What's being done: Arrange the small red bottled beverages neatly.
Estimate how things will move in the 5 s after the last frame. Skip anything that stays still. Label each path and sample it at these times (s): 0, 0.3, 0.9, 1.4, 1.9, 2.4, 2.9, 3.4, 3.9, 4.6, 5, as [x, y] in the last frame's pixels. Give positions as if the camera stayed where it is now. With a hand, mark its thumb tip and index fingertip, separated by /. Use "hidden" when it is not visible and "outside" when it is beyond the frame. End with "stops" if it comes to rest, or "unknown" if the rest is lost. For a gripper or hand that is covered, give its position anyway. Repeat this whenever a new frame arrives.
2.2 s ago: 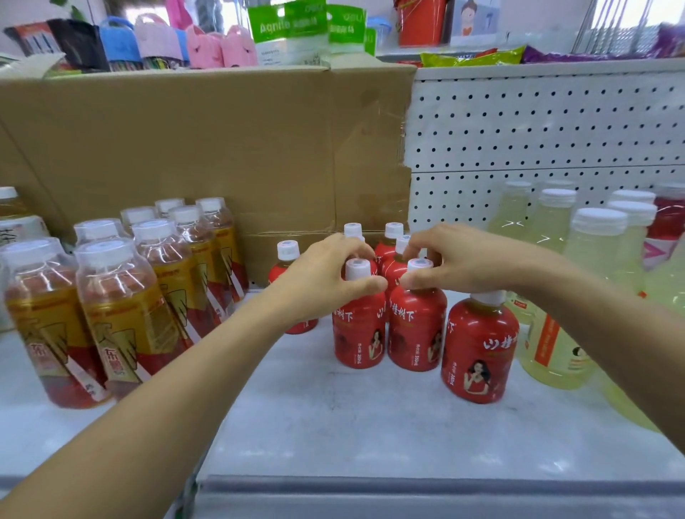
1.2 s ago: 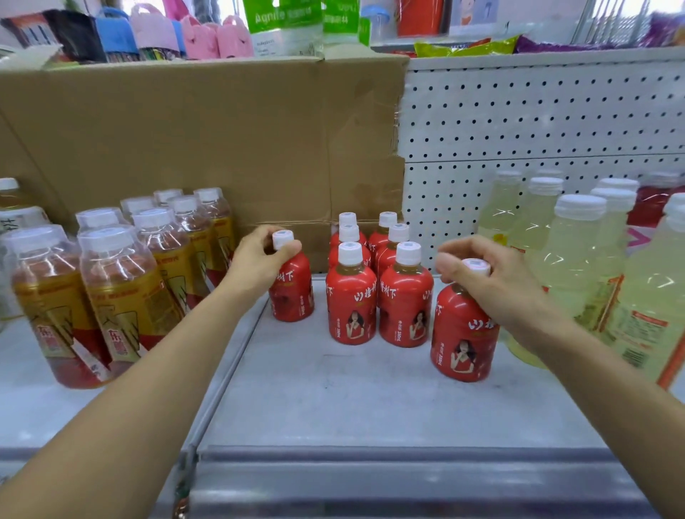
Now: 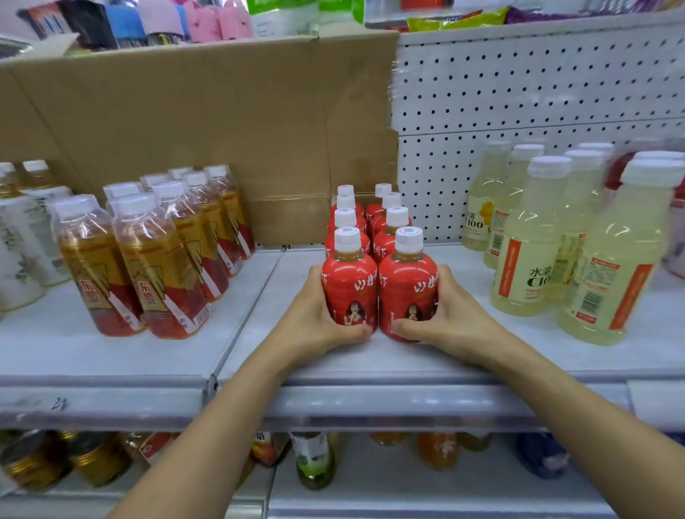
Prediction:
small red bottle with white cap: [349, 287] [341, 282] [367, 293] stops
pale yellow C100 bottle: [530, 240] [530, 240] [530, 240] [530, 240] [530, 242] [485, 241] stops
pale yellow C100 bottle: [618, 257] [618, 257] [618, 257] [618, 257] [633, 256] outside outside stops
pale yellow C100 bottle: [511, 205] [511, 205] [511, 205] [511, 205] [511, 205] [511, 205] [530, 228] [494, 213] stops
pale yellow C100 bottle: [575, 219] [575, 219] [575, 219] [575, 219] [575, 219] [575, 219] [617, 233] [658, 219] stops
pale yellow C100 bottle: [485, 197] [485, 197] [485, 197] [485, 197] [485, 197] [485, 197] [485, 197] [485, 197] [504, 216] [525, 208] [537, 201]
pale yellow C100 bottle: [595, 161] [595, 161] [595, 161] [595, 161] [595, 161] [595, 161] [595, 161] [595, 161] [607, 204] [628, 194] [621, 191]
left hand: [375, 336]/[344, 267] [368, 327]/[334, 269] [361, 326]/[319, 267] [570, 273]/[507, 214] [578, 257]/[527, 206] [513, 241]/[478, 178] [565, 171]/[555, 168] [507, 176]/[489, 163] [545, 164]/[517, 163] [550, 163]/[517, 159] [527, 173]/[526, 153]
right hand: [390, 326]/[413, 274] [385, 324]/[414, 269] [458, 335]/[464, 300] [594, 266]/[650, 224] [617, 284]/[649, 227] outside [636, 173]/[624, 160] [609, 164]/[581, 142] [584, 164]/[600, 159] [564, 164]/[621, 149] [576, 170]/[555, 152]

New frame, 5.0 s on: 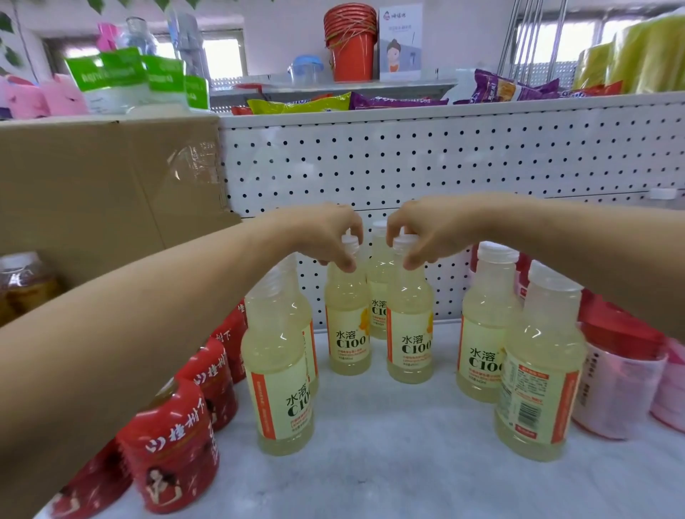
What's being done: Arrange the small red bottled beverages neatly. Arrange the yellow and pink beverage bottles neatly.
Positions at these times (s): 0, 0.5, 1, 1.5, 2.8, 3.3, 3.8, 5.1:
pale yellow C100 bottle: [277, 366] [277, 366] [277, 366] [277, 366] [277, 366] [275, 362] [334, 365] [355, 362]
pale yellow C100 bottle: [541, 366] [541, 366] [541, 366] [541, 366] [541, 366] [552, 363] [473, 367] [443, 366]
pale yellow C100 bottle: [301, 323] [301, 323] [302, 325] [351, 337] [359, 336] [366, 316] stops
pale yellow C100 bottle: [489, 324] [489, 324] [482, 322] [423, 343] [411, 327] [409, 318] stops
pale yellow C100 bottle: [348, 308] [350, 306] [371, 304] [371, 304] [371, 304] [371, 304] [371, 304] hidden
pale yellow C100 bottle: [410, 310] [397, 305] [397, 289] stops
left hand: [355, 268]/[362, 243] [359, 261]/[366, 233] [313, 275]/[299, 256] [323, 285]/[367, 282] [378, 279]/[358, 227] [310, 371]/[227, 321] [385, 459]/[346, 381] [380, 456]/[345, 380]
right hand: [402, 266]/[388, 243] [391, 261]/[382, 231] [482, 277]/[465, 255] [409, 289]/[384, 266] [392, 385]/[415, 332] [534, 388]/[582, 329] [447, 450]/[456, 377] [417, 460]/[441, 388]

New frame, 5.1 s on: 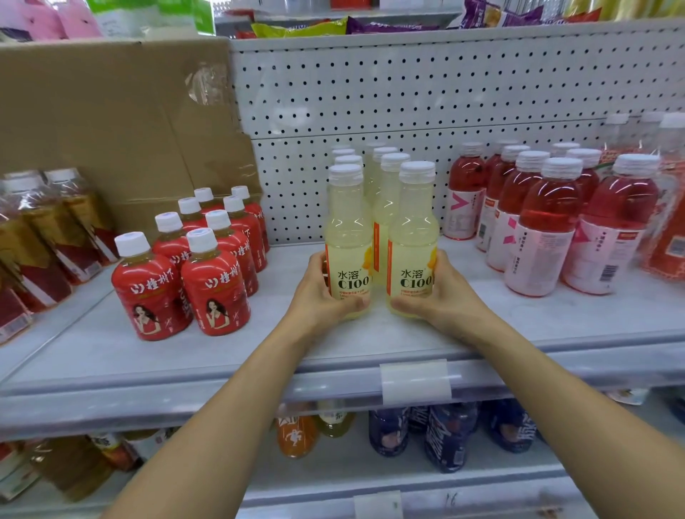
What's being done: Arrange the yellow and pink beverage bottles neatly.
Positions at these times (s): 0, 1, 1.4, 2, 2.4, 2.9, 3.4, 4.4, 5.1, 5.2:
pale yellow C100 bottle: [349, 244] [399, 241] stops
pale yellow C100 bottle: [413, 242] [434, 242] stops
pink vitamin water bottle: [545, 229] [545, 229] [542, 236] [477, 251] stops
pink vitamin water bottle: [611, 226] [611, 226] [652, 224] [657, 229] [644, 231] stops
pink vitamin water bottle: [516, 211] [516, 211] [516, 211] [516, 211] [518, 214] [453, 206] [448, 201] [448, 201] [490, 218] [506, 216]
pink vitamin water bottle: [584, 180] [584, 180] [584, 180] [584, 180] [583, 210] [604, 208] [604, 208] [604, 208] [596, 202] [593, 201]
pink vitamin water bottle: [499, 197] [499, 197] [499, 197] [499, 197] [499, 197] [499, 197] [499, 204] [485, 201] [490, 168] [490, 168]
pink vitamin water bottle: [563, 155] [563, 155] [563, 155] [563, 155] [563, 155] [563, 155] [563, 193] [558, 184] [609, 161] [609, 161]
left hand: [366, 304]/[341, 258] [483, 273]/[445, 214] [599, 180]/[560, 144] [517, 187]/[494, 157] [549, 177]/[539, 164] [487, 178]/[475, 171] [516, 167]/[507, 158] [513, 154]/[500, 138] [516, 177]/[504, 168] [530, 173]/[518, 160]
right hand: [391, 302]/[412, 261] [521, 254]/[519, 231] [634, 170]/[630, 145] [669, 161]/[653, 147] [574, 174]/[564, 168] [587, 164]/[588, 149] [553, 166]/[535, 155] [551, 160]/[535, 137] [563, 172]/[553, 165] [550, 168]/[540, 158]

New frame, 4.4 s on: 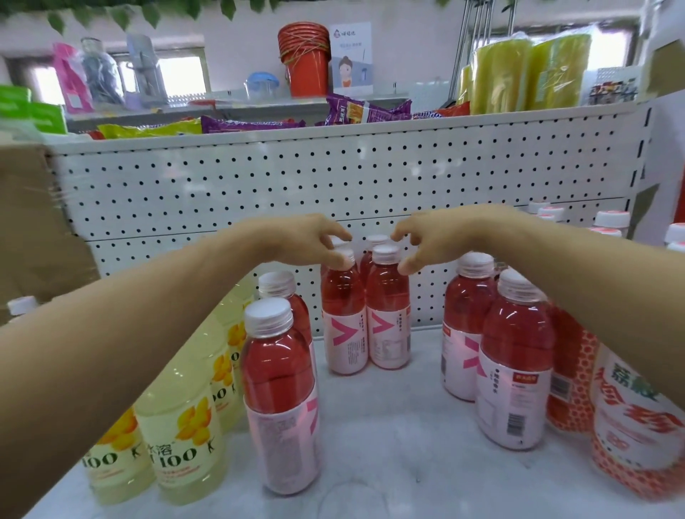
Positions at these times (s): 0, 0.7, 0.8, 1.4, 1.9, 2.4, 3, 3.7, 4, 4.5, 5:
pink vitamin water bottle: [280, 398] [280, 398] [280, 398] [280, 398] [280, 398] [300, 391] [320, 384] [326, 378] [330, 375] [350, 394] [350, 394]
pink vitamin water bottle: [515, 361] [515, 361] [515, 361] [515, 361] [515, 361] [477, 365] [433, 367] [417, 373] [413, 368] [416, 375] [416, 375]
pink vitamin water bottle: [290, 316] [325, 343] [339, 343] [342, 341] [350, 325] stops
pink vitamin water bottle: [468, 327] [415, 338] [404, 338] [398, 337] [397, 309] stops
pink vitamin water bottle: [344, 311] [348, 272] [348, 272] [348, 272] [348, 272] [348, 272] [348, 272] [348, 272] [348, 272] [348, 272] hidden
pink vitamin water bottle: [387, 307] [384, 286] stops
red-dotted lychee soda bottle: [645, 391] [645, 391] [645, 391] [645, 391] [645, 391] [645, 391] [645, 391] [645, 391] [645, 391] [645, 391] [681, 376]
left hand: [353, 262]/[353, 238] [342, 297]/[338, 281] [354, 293]/[353, 271] [351, 308]/[355, 267] [335, 269]/[321, 251] [328, 314]/[321, 312] [343, 434]/[294, 338] [372, 465]/[319, 402] [373, 463]/[317, 387] [383, 441]/[319, 375] outside/[600, 348]
right hand: [399, 268]/[393, 237] [397, 290]/[396, 277] [380, 285]/[378, 269] [388, 320]/[370, 258] [444, 287]/[452, 241] [433, 284]/[445, 274] [405, 428]/[430, 359] [403, 470]/[427, 390] [400, 465]/[426, 395] [477, 472]/[493, 382] outside

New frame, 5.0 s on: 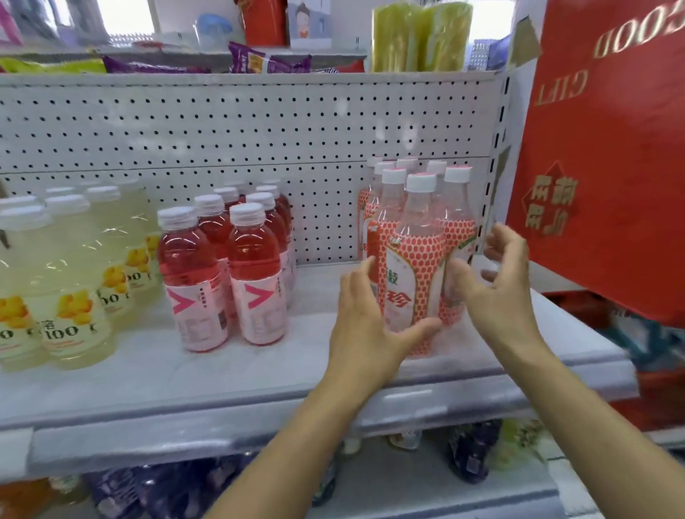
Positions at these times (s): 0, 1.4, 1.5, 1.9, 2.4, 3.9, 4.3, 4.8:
red-dotted lychee soda bottle: [413, 268] [338, 264] stops
red-dotted lychee soda bottle: [384, 235] [376, 241] [352, 235] [324, 226] stops
red-dotted lychee soda bottle: [436, 193] [441, 227] [449, 225] [465, 219] stops
red-dotted lychee soda bottle: [377, 209] [377, 209] [377, 209] [377, 209] [379, 222] [384, 220] [395, 192] [395, 192]
red-dotted lychee soda bottle: [386, 176] [386, 176] [386, 176] [386, 176] [420, 213] [438, 211] [460, 198] [460, 198]
left hand: [441, 321]/[376, 253] [371, 193]/[362, 183] [347, 193]/[340, 183] [320, 187]/[312, 173] [408, 247]/[358, 220] [413, 263]/[369, 222] [445, 172]/[425, 137] [327, 187]/[307, 170]
right hand: [452, 257]/[489, 223] [436, 179]/[437, 173] [451, 176]/[447, 175] [462, 165]/[465, 166] [399, 174]/[400, 171] [428, 200]/[433, 161] [466, 127]/[455, 112] [462, 176]/[463, 163]

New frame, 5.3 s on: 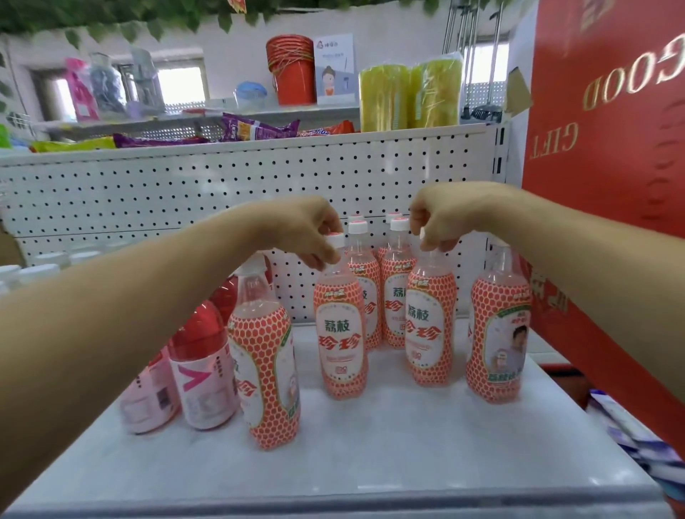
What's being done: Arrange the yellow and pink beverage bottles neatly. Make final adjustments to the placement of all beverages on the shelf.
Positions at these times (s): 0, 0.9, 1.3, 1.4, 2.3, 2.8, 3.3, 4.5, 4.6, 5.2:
red-dotted lychee soda bottle: [263, 355] [263, 355] [263, 355] [263, 355] [274, 349] [333, 345] [356, 341] [365, 326] [365, 326] [332, 335]
red-dotted lychee soda bottle: [499, 321] [499, 321] [499, 321] [499, 321] [494, 317] [458, 335] [437, 335] [418, 320] [420, 321] [376, 336]
red-dotted lychee soda bottle: [339, 319] [357, 308] [358, 304] [358, 303] [360, 298] stops
red-dotted lychee soda bottle: [430, 310] [415, 308] [415, 303] [415, 301] [410, 292] stops
left hand: [335, 259]/[336, 238] [388, 370]/[350, 325] [385, 368]/[350, 326] [384, 370]/[348, 327] [318, 408]/[252, 347] [368, 409]/[324, 367] [389, 418]/[346, 362] [391, 402]/[364, 331] [380, 397]/[347, 329] [152, 385]/[104, 328]
right hand: [423, 243]/[418, 236] [382, 358]/[426, 314] [394, 359]/[426, 314] [395, 362]/[427, 314] [459, 347]/[517, 309] [414, 397]/[469, 342] [403, 396]/[446, 343] [392, 390]/[420, 319] [400, 367]/[430, 311] [224, 365]/[260, 306]

